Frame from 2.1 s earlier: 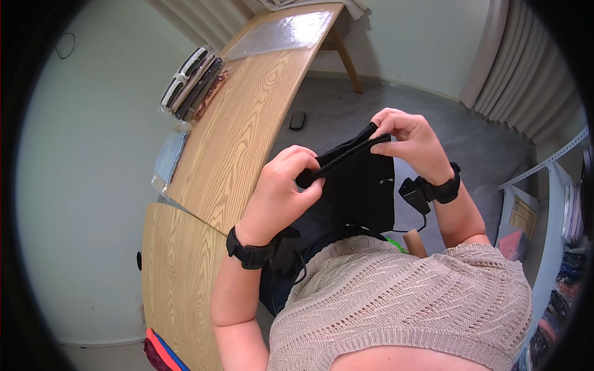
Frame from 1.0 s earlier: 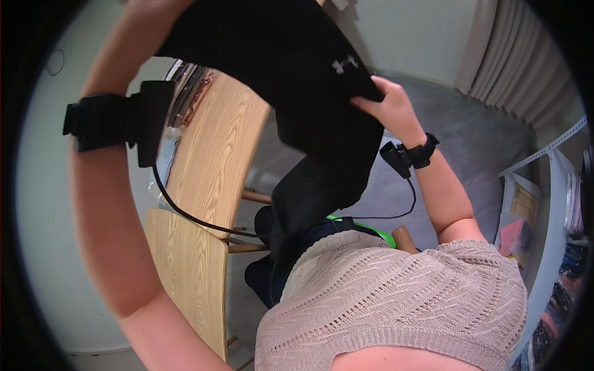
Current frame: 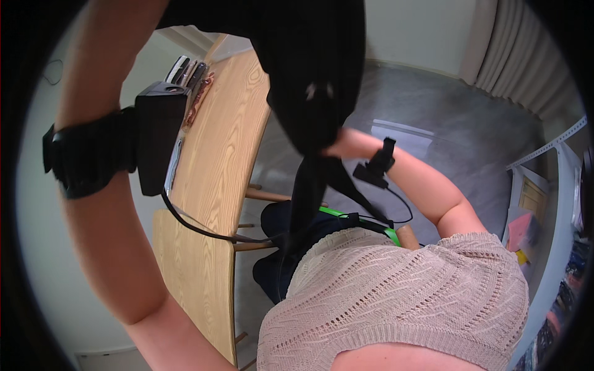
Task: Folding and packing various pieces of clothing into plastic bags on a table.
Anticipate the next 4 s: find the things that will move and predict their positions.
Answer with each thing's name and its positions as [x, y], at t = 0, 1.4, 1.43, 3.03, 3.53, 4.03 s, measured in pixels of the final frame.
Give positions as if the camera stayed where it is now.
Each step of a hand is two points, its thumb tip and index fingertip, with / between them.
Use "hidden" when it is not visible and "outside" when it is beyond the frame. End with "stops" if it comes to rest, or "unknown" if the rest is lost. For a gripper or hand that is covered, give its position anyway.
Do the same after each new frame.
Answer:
black pants: [311, 83] [319, 78] [317, 78] [213, 158] [174, 195] [156, 237]
right hand: [326, 151]/[313, 134] [362, 178]/[362, 175] [360, 181]/[360, 178] [374, 174]/[377, 171] [326, 79]/[338, 84] [194, 108]/[203, 103]

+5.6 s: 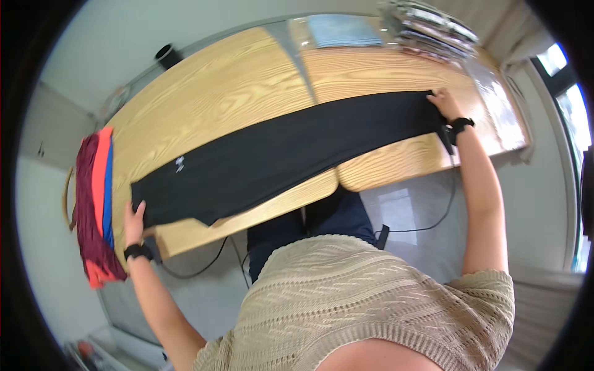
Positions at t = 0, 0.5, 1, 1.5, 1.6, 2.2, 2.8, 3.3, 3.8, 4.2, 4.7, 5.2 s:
black pants: [283, 153] [262, 166] [251, 175] [249, 180] [249, 181] [252, 178] [274, 167] [289, 161] [279, 164] [262, 164] [257, 162] [236, 177]
left hand: [141, 203]/[136, 199] [143, 206]/[137, 201] [200, 236]/[200, 226] [219, 237]/[216, 235] [220, 239]/[218, 239] [227, 235]/[226, 220] [228, 234]/[227, 221] [227, 231]/[227, 217] [234, 213]/[235, 193] [224, 169]/[251, 166] [212, 165]/[212, 146] [178, 193]/[180, 193]
right hand: [429, 94]/[433, 93] [436, 96]/[438, 102] [408, 113]/[406, 108] [222, 193]/[206, 180] [227, 194]/[210, 181] [228, 196]/[216, 180] [357, 153]/[355, 133] [432, 119]/[437, 121] [442, 80]/[447, 65] [270, 215]/[260, 192] [291, 194]/[285, 172] [302, 197]/[307, 176]

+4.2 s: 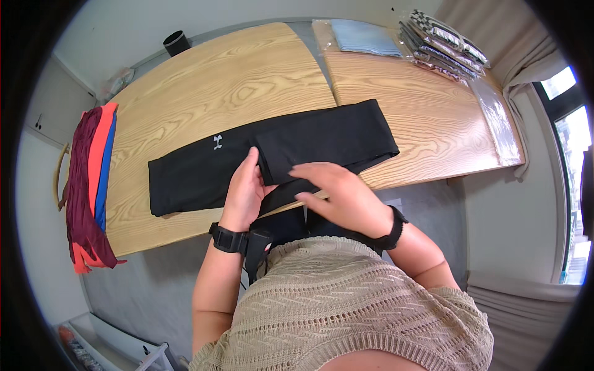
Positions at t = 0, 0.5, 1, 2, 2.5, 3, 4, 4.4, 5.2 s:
black pants: [283, 153] [282, 148] [251, 165] [243, 170] [263, 161] [266, 159] [263, 150] stops
left hand: [252, 148]/[278, 150] [249, 137]/[249, 119] [188, 172]/[190, 173] [160, 185]/[145, 188] [177, 180]/[166, 189] [201, 185]/[194, 168] [269, 173]/[266, 175] [270, 173]/[263, 176] [273, 169]/[262, 166]
right hand: [303, 198]/[295, 173] [317, 184]/[313, 160] [323, 189]/[330, 169] [334, 159]/[338, 140] [351, 137]/[363, 112] [306, 199]/[301, 186] [308, 155]/[305, 150] [311, 167]/[311, 157] [304, 156]/[299, 146]

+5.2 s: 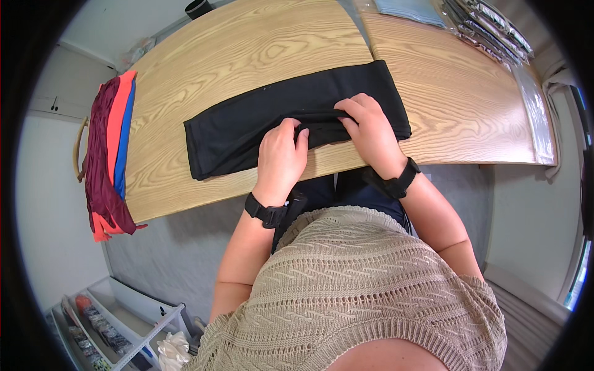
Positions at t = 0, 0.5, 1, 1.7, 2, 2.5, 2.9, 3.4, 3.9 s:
black pants: [297, 109] [299, 111] [295, 114] [293, 117] [294, 118] [291, 115] [328, 91] [346, 104] [326, 101]
left hand: [307, 131]/[295, 127] [287, 142]/[281, 114] [236, 158]/[247, 140] [202, 174]/[212, 154] [208, 153]/[183, 152] [185, 145]/[194, 139] [276, 62]/[269, 47] [308, 96]/[308, 82] [305, 154]/[308, 126]
right hand: [343, 120]/[338, 108] [349, 137]/[340, 127] [352, 137]/[325, 126] [358, 140]/[321, 128] [321, 153]/[316, 120] [301, 170]/[296, 130] [295, 173]/[301, 143] [295, 174]/[300, 150] [367, 101]/[384, 100]

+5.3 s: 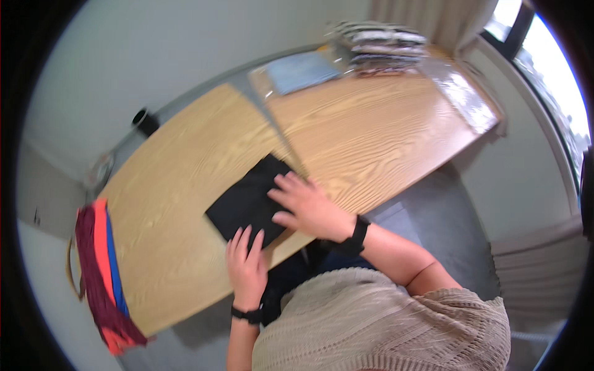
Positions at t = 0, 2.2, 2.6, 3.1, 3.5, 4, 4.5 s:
black pants: [255, 199] [255, 199] [255, 199] [253, 200] [272, 195] [301, 184] [265, 260]
clear plastic bag: hidden [258, 180] [224, 226] [204, 230] [203, 229] [194, 230] [180, 233]
left hand: [259, 252]/[261, 233] [227, 261]/[228, 238] [186, 268]/[175, 254] [182, 275]/[174, 265] [183, 273]/[175, 263] [245, 281]/[235, 265] [223, 275]/[208, 257]
right hand: [280, 218]/[274, 190] [271, 272]/[280, 269] [314, 189]/[308, 193] [280, 180]/[292, 189] [293, 162]/[283, 161] [359, 141]/[332, 138] [285, 215]/[267, 228]

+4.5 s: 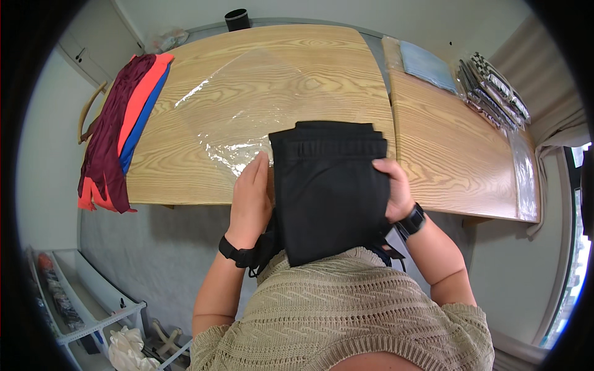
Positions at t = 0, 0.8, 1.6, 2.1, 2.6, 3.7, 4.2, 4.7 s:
black pants: [330, 190] [312, 146] [276, 133] [272, 124] [237, 107] [232, 99] stops
clear plastic bag: [252, 116] [248, 115] [248, 121] [255, 124] [247, 139] [246, 141] [254, 143] [254, 137]
left hand: [266, 182]/[266, 155] [260, 188]/[269, 154] [298, 210]/[311, 190] [321, 206]/[313, 176] [278, 229]/[300, 207] [273, 234]/[288, 221] [194, 172]/[199, 177] [213, 159]/[216, 167]
right hand: [376, 162]/[350, 163] [335, 116]/[322, 123] [306, 119]/[289, 120] [304, 112]/[287, 113] [256, 107]/[249, 107] [247, 110]/[245, 113] [313, 93]/[319, 101] [305, 98]/[312, 113]

